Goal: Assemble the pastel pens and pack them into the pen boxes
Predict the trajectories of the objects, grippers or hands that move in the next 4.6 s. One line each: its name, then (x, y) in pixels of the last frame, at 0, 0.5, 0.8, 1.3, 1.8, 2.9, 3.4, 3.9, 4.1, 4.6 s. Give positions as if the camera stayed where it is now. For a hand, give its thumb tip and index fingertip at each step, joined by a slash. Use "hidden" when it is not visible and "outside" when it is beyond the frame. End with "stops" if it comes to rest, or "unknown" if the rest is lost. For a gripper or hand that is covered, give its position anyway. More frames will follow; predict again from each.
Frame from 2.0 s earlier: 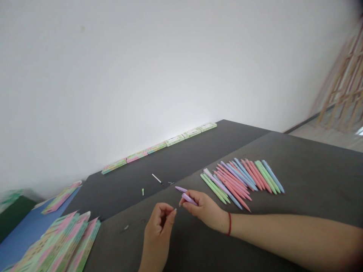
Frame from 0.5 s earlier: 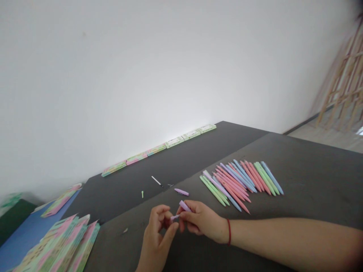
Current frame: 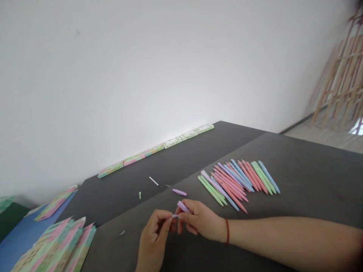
purple pen barrel: (184, 207) (188, 211) (185, 211) (183, 216) (180, 214) (156, 211) (158, 213) (161, 215) (158, 213) (166, 214)
white ink refill: (154, 181) (154, 181) (154, 181) (154, 181) (154, 181) (154, 181) (154, 181) (146, 185) (152, 194) (179, 203)
small purple pen clicker: (175, 216) (176, 206) (176, 207) (179, 191) (178, 199) hidden hidden hidden hidden hidden
left hand: (171, 218)/(172, 222) (173, 215)/(171, 212) (192, 224)/(189, 212) (187, 222)/(187, 224) (184, 222)/(185, 223) (161, 212)/(162, 210) (164, 216)/(166, 219) (162, 210)/(167, 220) (161, 209)/(166, 219) (170, 212)/(169, 224)
right hand: (177, 217)/(178, 218) (177, 210)/(178, 212) (177, 212)/(173, 212) (180, 197)/(182, 199) (178, 207)/(178, 203) unknown

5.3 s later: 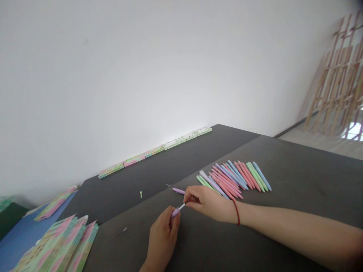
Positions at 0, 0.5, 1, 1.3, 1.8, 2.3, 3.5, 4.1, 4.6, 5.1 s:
purple tapered pen tip section: (179, 191) (179, 191) (179, 191) (176, 190) (184, 180) (186, 169) (184, 151) (192, 201) (194, 204) (195, 204)
white ink refill: (182, 207) (183, 207) (181, 212) (173, 207) (171, 205) (174, 206) (174, 205) (180, 209) stops
left hand: (179, 214)/(179, 222) (177, 215)/(178, 214) (175, 216)/(178, 220) (170, 211)/(171, 217) (168, 210)/(170, 217) (171, 212)/(173, 218) (171, 212)/(173, 220) (176, 215)/(177, 222) stops
right hand: (188, 204)/(186, 203) (187, 205)/(188, 205) (183, 208)/(184, 209) (179, 192)/(178, 192) (179, 195)/(177, 196) (181, 200)/(183, 199) (178, 156)/(179, 153) (193, 198)/(192, 196) (195, 200)/(194, 199) (196, 200)/(194, 199)

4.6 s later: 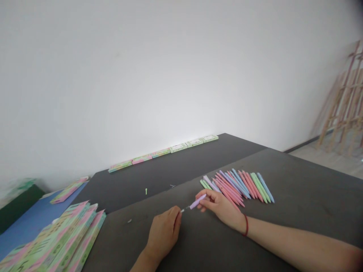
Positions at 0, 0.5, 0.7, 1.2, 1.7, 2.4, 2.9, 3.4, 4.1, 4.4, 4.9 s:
purple pen barrel: hidden hidden hidden (186, 222) (185, 219) (183, 218) (185, 218) (186, 220) (147, 206) (138, 207) (146, 210)
purple tapered pen tip section: (197, 202) (198, 202) (198, 204) (199, 220) (200, 220) (198, 218) (198, 220) (199, 222) (171, 211) (159, 212) (165, 217)
left hand: (179, 214)/(180, 220) (179, 214)/(179, 221) (181, 215)/(181, 222) (186, 226)/(188, 217) (186, 223)/(186, 214) (183, 221)/(185, 212) (182, 221)/(186, 212) (182, 222)/(186, 212) (136, 194)/(132, 202) (126, 200)/(119, 203) (136, 197)/(129, 201)
right hand: (198, 200)/(196, 200) (199, 201)/(196, 200) (198, 204)/(195, 203) (195, 223)/(194, 224) (194, 224)/(192, 219) (192, 220)/(194, 221) (193, 218)/(198, 223) (192, 222)/(196, 223) (191, 229)/(187, 226) (195, 231)/(189, 229) (194, 231)/(190, 231)

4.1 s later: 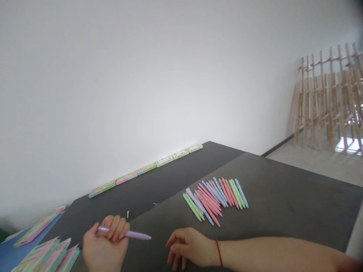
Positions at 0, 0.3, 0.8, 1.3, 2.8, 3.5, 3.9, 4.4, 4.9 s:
purple pen barrel: (121, 233) (112, 236) (121, 238) (167, 246) (200, 216) hidden hidden hidden hidden
purple tapered pen tip section: (141, 236) (131, 239) (138, 243) (176, 263) hidden hidden hidden hidden hidden
small green pen clicker: (128, 214) (128, 214) (128, 214) (128, 214) (128, 214) (142, 205) (136, 202) (130, 200) (129, 202)
small metal spring: (156, 203) (156, 203) (156, 203) (156, 203) (156, 203) (143, 204) (136, 203) (126, 201) (126, 201)
left hand: (108, 222)/(104, 232) (97, 230)/(89, 235) (110, 225)/(101, 231) (153, 221)/(152, 226) (123, 214)/(122, 213) (143, 204)/(142, 204) (140, 201)/(138, 197) (130, 199)/(127, 196) (132, 200)/(131, 198)
right hand: (169, 252)/(168, 248) (174, 253)/(169, 252) (173, 254)/(170, 253) (172, 255)/(169, 250) (173, 207)/(172, 202) (146, 209)/(148, 205) (136, 203)/(137, 198) (139, 201)/(140, 196) unknown

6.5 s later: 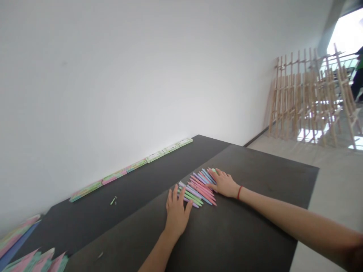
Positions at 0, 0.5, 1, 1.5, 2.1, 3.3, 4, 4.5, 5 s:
pile of pastel pens: (200, 187) (205, 181) (208, 179) (210, 182) (213, 185) (214, 179) stops
pastel pen box: hidden hidden hidden hidden outside (173, 256) (157, 249) (140, 247) (136, 250)
pair of purple pens: hidden hidden hidden hidden (199, 190) (199, 190) (198, 188) (197, 189) (190, 191)
left hand: (190, 201)/(185, 189) (207, 187)/(199, 177) (211, 186)/(199, 172) (201, 185)/(198, 174) outside (167, 270)/(167, 236) (172, 253)/(164, 228) (156, 245)/(144, 229) (151, 244)/(142, 228)
right hand: (207, 185)/(210, 171) (204, 181)/(204, 169) (205, 181)/(202, 170) (203, 185)/(199, 173) (204, 187)/(199, 177) (178, 245)/(172, 231) (202, 185)/(204, 182) (204, 186)/(205, 187) (193, 200)/(198, 197)

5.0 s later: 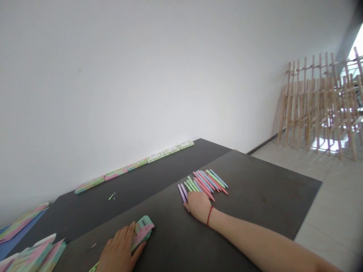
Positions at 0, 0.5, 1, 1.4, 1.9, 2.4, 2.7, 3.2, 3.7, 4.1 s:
pastel pen box: (126, 245) (127, 244) (142, 244) (152, 255) (164, 232) (170, 233) (170, 232) (169, 229) (170, 220) (172, 223)
pair of purple pens: (184, 194) (178, 196) (176, 194) (174, 201) (173, 196) (176, 192) (175, 192) (173, 190) (179, 174) (160, 189)
left hand: (141, 241)/(134, 225) (142, 241)/(136, 226) (138, 254)/(142, 226) (137, 237)/(159, 234) (150, 216)/(162, 215) (154, 214)/(153, 199) (164, 220)/(166, 203) (161, 215)/(157, 211) (164, 216)/(163, 205) (165, 216)/(163, 204)
right hand: (186, 203)/(191, 200) (184, 205)/(186, 200) (177, 204)/(179, 199) (166, 201)/(168, 211) (167, 200)/(166, 192) (174, 196)/(170, 192) (173, 196)/(170, 192) (172, 197)/(169, 193) (167, 178)/(165, 185) (150, 201)/(158, 203)

